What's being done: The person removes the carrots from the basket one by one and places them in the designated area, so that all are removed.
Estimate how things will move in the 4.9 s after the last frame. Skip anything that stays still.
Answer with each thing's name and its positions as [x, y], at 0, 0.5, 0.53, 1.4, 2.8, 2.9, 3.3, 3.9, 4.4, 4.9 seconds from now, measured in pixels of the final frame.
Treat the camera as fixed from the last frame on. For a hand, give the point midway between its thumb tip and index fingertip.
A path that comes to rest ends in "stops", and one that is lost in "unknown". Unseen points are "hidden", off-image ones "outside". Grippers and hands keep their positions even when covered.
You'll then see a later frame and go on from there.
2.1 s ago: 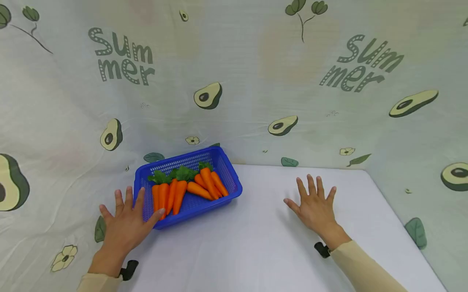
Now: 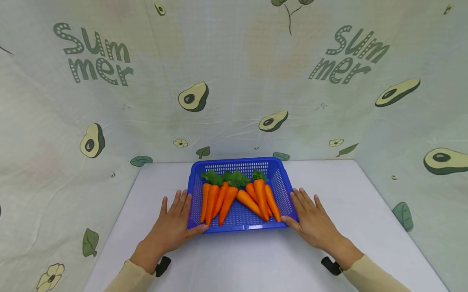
orange toy carrot: [261, 196] [261, 196] [261, 196] [260, 196] [280, 177] [285, 176] [303, 170] [310, 172] [303, 186] [301, 187]

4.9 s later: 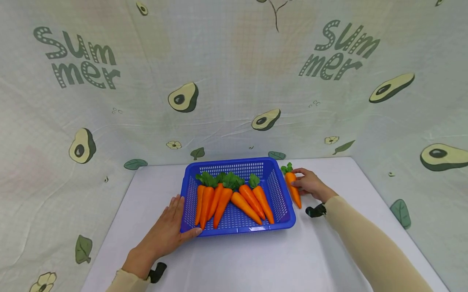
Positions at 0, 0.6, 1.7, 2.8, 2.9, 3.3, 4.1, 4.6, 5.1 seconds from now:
orange toy carrot: [245, 207] [245, 207] [245, 207] [245, 207] [245, 207] [242, 207] [241, 210] [238, 202] [245, 187]
right hand: [295, 179] [299, 178] [299, 176] [246, 183] [243, 187] [239, 200] [232, 200] [232, 193] [244, 176]

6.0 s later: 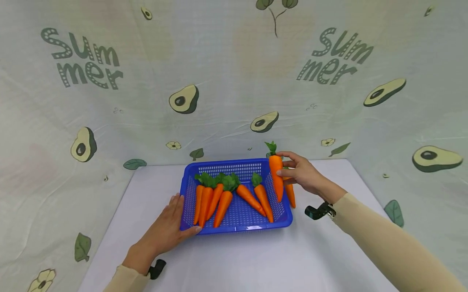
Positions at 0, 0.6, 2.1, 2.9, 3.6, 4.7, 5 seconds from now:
orange toy carrot: [277, 175] [301, 172] [303, 186] [301, 187] [300, 187] [302, 187] [298, 183]
right hand: [279, 164] [302, 161] [304, 178] [302, 179] [301, 179] [304, 178] [306, 176]

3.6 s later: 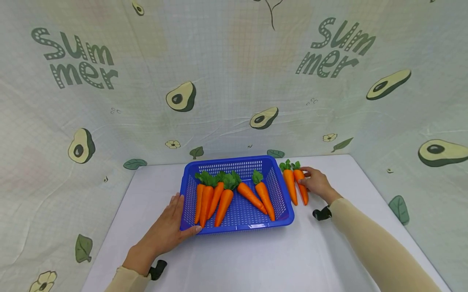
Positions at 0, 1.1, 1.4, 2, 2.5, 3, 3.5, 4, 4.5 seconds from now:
right hand: [303, 176] [306, 174] [308, 173] [290, 158] [251, 172] [242, 183] [242, 190] [241, 194] [243, 189]

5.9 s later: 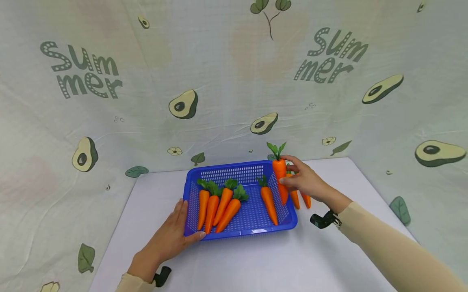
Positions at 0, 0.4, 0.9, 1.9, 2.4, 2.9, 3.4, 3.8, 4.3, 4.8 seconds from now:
orange toy carrot: [281, 179] [293, 178] [310, 176] [323, 182] [319, 187] [317, 187] [316, 187] [315, 187] [311, 185] [311, 185]
right hand: [282, 169] [294, 167] [312, 166] [323, 174] [320, 179] [317, 179] [317, 180] [317, 180] [318, 176] [304, 167]

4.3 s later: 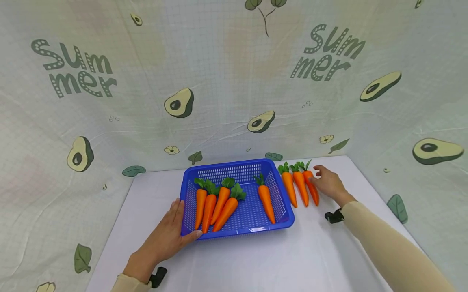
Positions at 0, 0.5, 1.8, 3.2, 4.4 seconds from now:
orange toy carrot: [266, 201] [266, 201] [266, 203] [255, 208] [260, 181]
right hand: [316, 175] [301, 165] [253, 191] [246, 204] [255, 171]

